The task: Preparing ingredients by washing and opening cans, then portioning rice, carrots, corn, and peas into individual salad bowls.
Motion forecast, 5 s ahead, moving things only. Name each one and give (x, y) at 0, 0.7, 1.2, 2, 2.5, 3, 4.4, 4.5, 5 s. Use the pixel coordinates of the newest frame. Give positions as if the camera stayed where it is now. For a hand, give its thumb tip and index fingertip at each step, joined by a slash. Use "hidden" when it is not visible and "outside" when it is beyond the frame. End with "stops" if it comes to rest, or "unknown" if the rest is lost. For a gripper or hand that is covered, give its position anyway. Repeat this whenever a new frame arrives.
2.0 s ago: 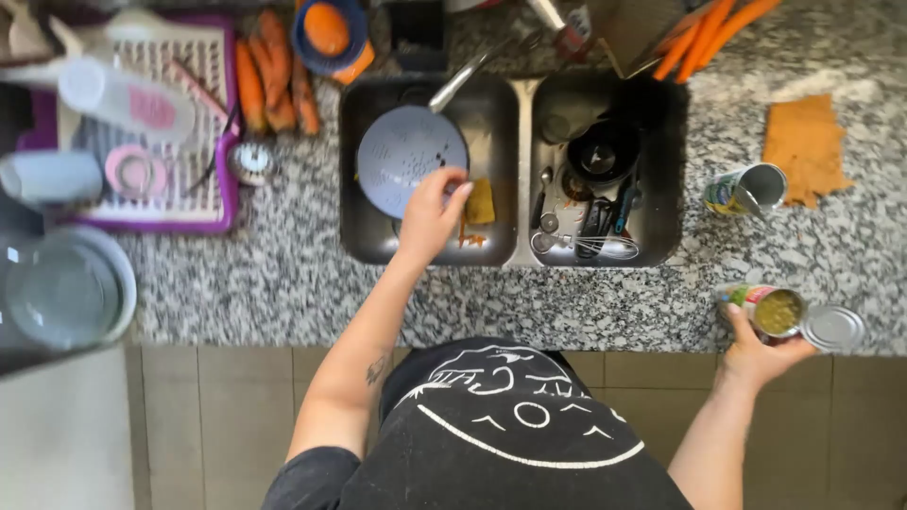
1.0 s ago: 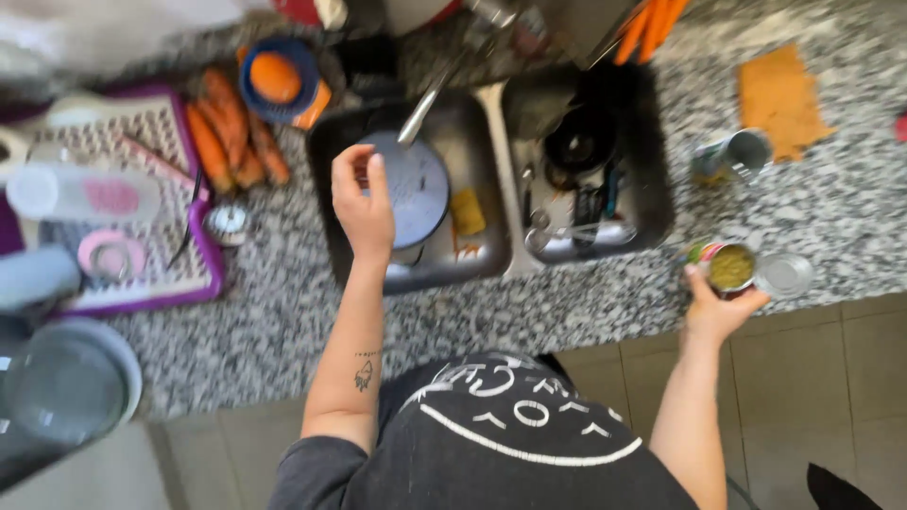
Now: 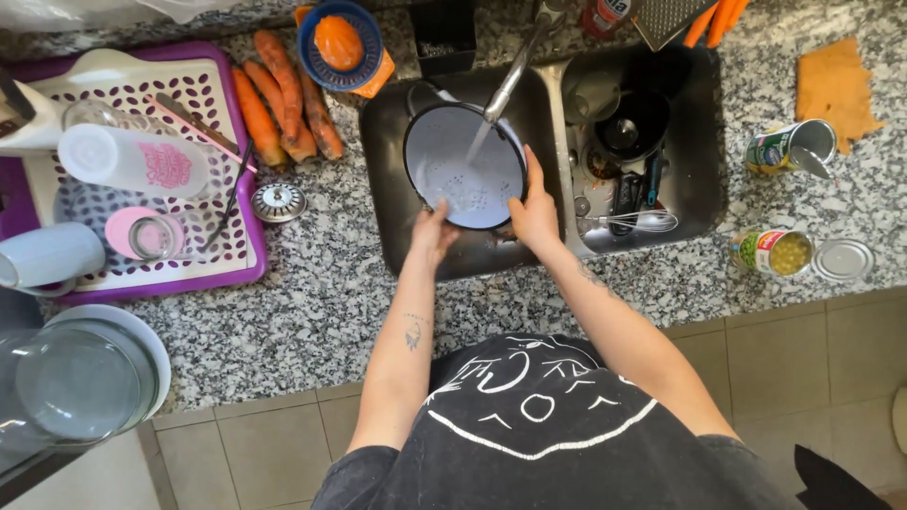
light blue colander: (465, 166) (456, 176) (441, 127) (466, 168) (460, 172) stops
open pea can with red and green label: (775, 252) (775, 252) (775, 252) (775, 252) (775, 252) (775, 252) (526, 215) (506, 208) (501, 167)
chrome faucet spout: (509, 81) (509, 81) (488, 82) (536, 87) stops
heap of green peas: (789, 255) (789, 255) (789, 255) (789, 255) (789, 255) (789, 255) (529, 209) (498, 200) (451, 177)
left hand: (443, 198)/(437, 201) (397, 159)/(385, 148) (444, 162)/(437, 155) (420, 188)/(396, 193) (428, 214)/(388, 214) (427, 213)/(410, 213) (388, 276)/(388, 265) (385, 278)/(387, 267) (366, 272)/(373, 262)
right hand: (518, 205)/(528, 147) (508, 171)/(507, 135) (518, 119)/(481, 80) (615, 194)/(601, 167) (597, 58)/outside (585, 191)/(587, 182) (511, 246)/(541, 209) (502, 237)/(516, 187) (478, 170)/(470, 154)

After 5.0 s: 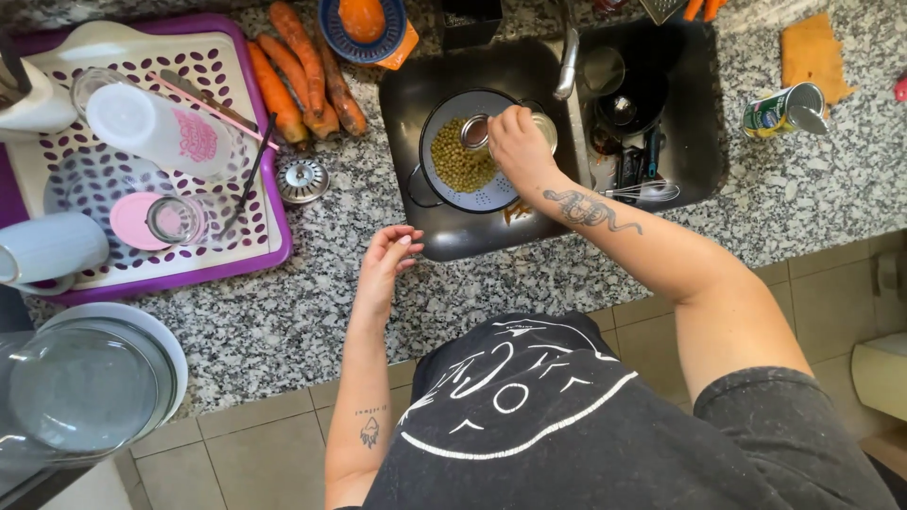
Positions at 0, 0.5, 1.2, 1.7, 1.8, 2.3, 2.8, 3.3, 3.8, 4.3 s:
open pea can with red and green label: (524, 133) (584, 186) (766, 23) stops
left hand: (407, 237)/(410, 230) (440, 245)/(441, 238) (495, 218)/(494, 215) (488, 155)/(481, 154) (480, 164)/(473, 163) (475, 154)/(432, 134) (457, 150)/(457, 126) (492, 152)/(491, 146) (507, 213)/(498, 170) (553, 244)/(557, 211)
right hand: (502, 137)/(495, 121) (563, 190)/(590, 162) (727, 36)/(771, 38) outside outside outside outside outside (601, 217)/(585, 181) (613, 225)/(593, 197)

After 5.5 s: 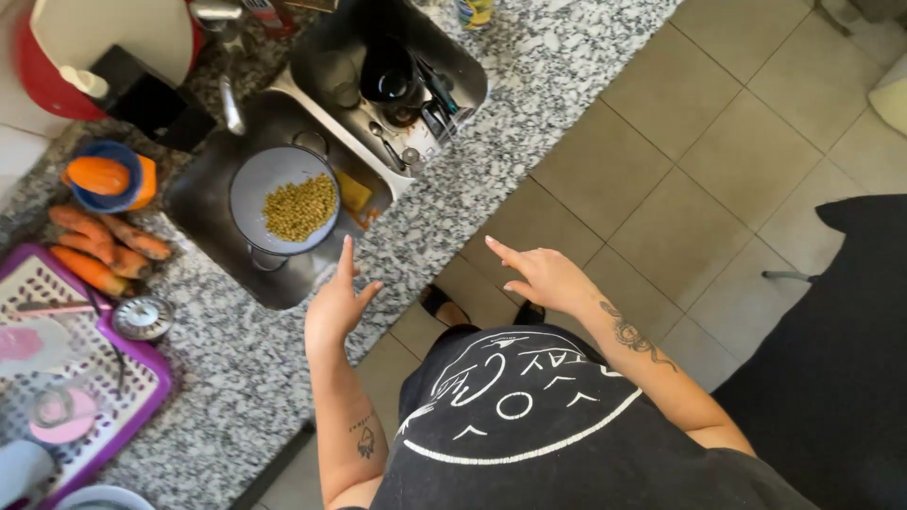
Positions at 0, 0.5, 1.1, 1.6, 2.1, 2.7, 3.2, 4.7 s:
black bowl: (388, 74) (388, 74) (388, 74) (384, 70) (364, 88) (337, 107) (345, 94) (341, 90)
chrome faucet spout: (228, 93) (228, 93) (228, 93) (268, 50) (278, 44) stops
left hand: (383, 283)/(349, 239) (383, 304)/(353, 275) (304, 211)/(268, 180) (300, 55)/(281, 62) (220, 18)/outside (299, 90)/(315, 104) (310, 75)/(317, 87) (297, 68)/(311, 82)
right hand: (511, 287)/(492, 239) (520, 280)/(502, 253) (402, 163)/(399, 158) (379, 103)/(381, 98) (397, 104)/(387, 104) (362, 122)/(360, 107) (360, 202)/(362, 208) (345, 121)/(336, 116)

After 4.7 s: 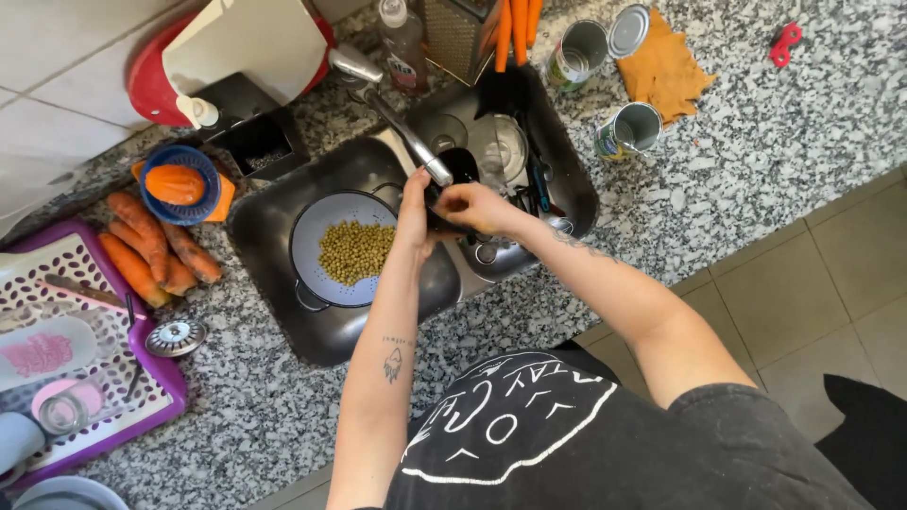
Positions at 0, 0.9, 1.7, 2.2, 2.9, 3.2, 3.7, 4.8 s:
black bowl: (453, 184) (453, 195) (444, 201) (448, 179) (445, 209) (466, 196) (451, 202) (312, 326)
left hand: (424, 167)/(426, 166) (425, 174)/(422, 159) (435, 191)/(435, 191) (406, 192)/(409, 190) (461, 243)/(465, 231) (450, 226)/(456, 204) (412, 237)/(415, 220) (327, 313)/(301, 287)
right hand: (445, 217)/(438, 208) (472, 215)/(463, 194) (439, 181)/(433, 154) (405, 207)/(394, 191) (459, 187)/(453, 169) (499, 167)/(485, 139) (490, 169)/(478, 150) (433, 257)/(427, 245)

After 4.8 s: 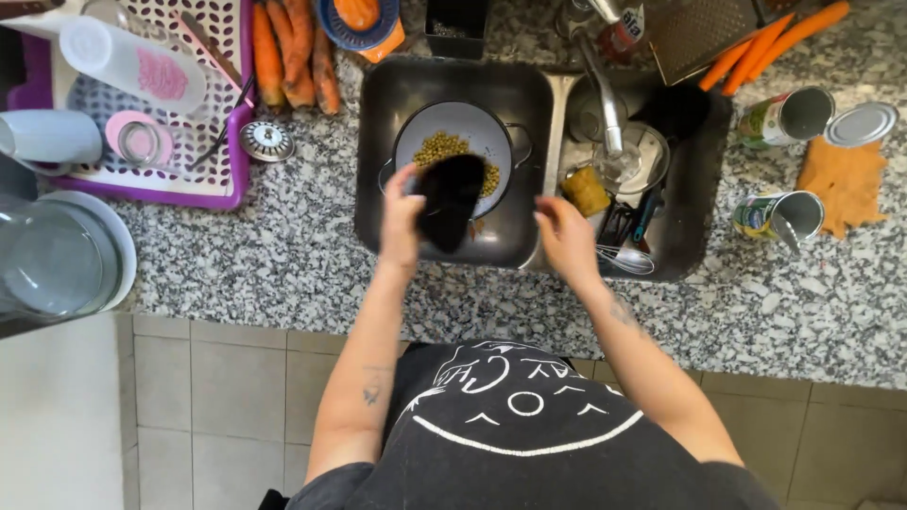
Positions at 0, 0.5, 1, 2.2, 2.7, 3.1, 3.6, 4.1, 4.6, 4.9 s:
light blue colander: (453, 153) (451, 169) (428, 166) (292, 155) (281, 148) (249, 157) (257, 156) (232, 158) (218, 158) (215, 163)
black bowl: (448, 201) (271, 214) (268, 194) (176, 221) (162, 222) stops
heap of green peas: (445, 150) (450, 176) (419, 168) (312, 151) (321, 144) (300, 154) (284, 161) (294, 166) (290, 179) (283, 183)
left hand: (427, 203)/(415, 166) (251, 223)/(258, 215) (283, 222)/(275, 196) (272, 202)/(253, 181) (334, 193)/(304, 132) (329, 198)/(276, 128) (253, 171)/(233, 138) (304, 205)/(270, 166) (314, 211)/(270, 159) (313, 207)/(249, 150)
right hand: (537, 214)/(538, 201) (495, 161)/(512, 154) (466, 232)/(481, 224) (352, 216)/(364, 213) (347, 204)/(364, 210) (311, 211)/(332, 219) (321, 209)/(340, 216) (297, 210)/(319, 219) (286, 217)/(312, 226) (278, 218)/(310, 231)

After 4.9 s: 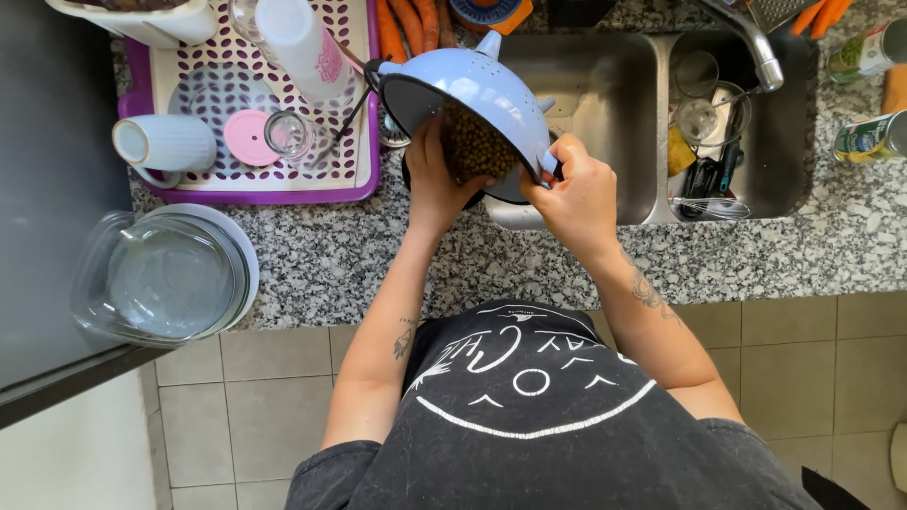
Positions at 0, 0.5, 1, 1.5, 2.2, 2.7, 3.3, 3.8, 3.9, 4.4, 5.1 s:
light blue colander: (468, 113) (465, 115) (459, 117) (455, 116) (454, 112) (453, 116) (443, 116) (450, 114) (454, 113) (465, 116) (469, 113)
heap of green peas: (478, 146) (474, 153) (470, 160) (467, 162) (461, 166) (449, 162) (428, 177) (410, 189) stops
left hand: (490, 173)/(441, 116) (504, 180)/(443, 108) (485, 173)/(454, 125) (486, 173)/(459, 126) (498, 177)/(462, 126) (498, 160)/(462, 121) (500, 167)/(489, 148) (484, 168)/(475, 149) (476, 174)/(475, 168) (498, 158)/(498, 149) (489, 188)/(504, 152)
right hand: (516, 169)/(551, 177) (512, 168)/(547, 174) (506, 171)/(542, 176) (500, 172)/(540, 177) (496, 167)/(539, 174) (496, 169)/(540, 174) (493, 169)/(534, 171) (497, 170)/(539, 174) (501, 166)/(543, 171) (521, 157)/(554, 161) (524, 155)/(558, 157)

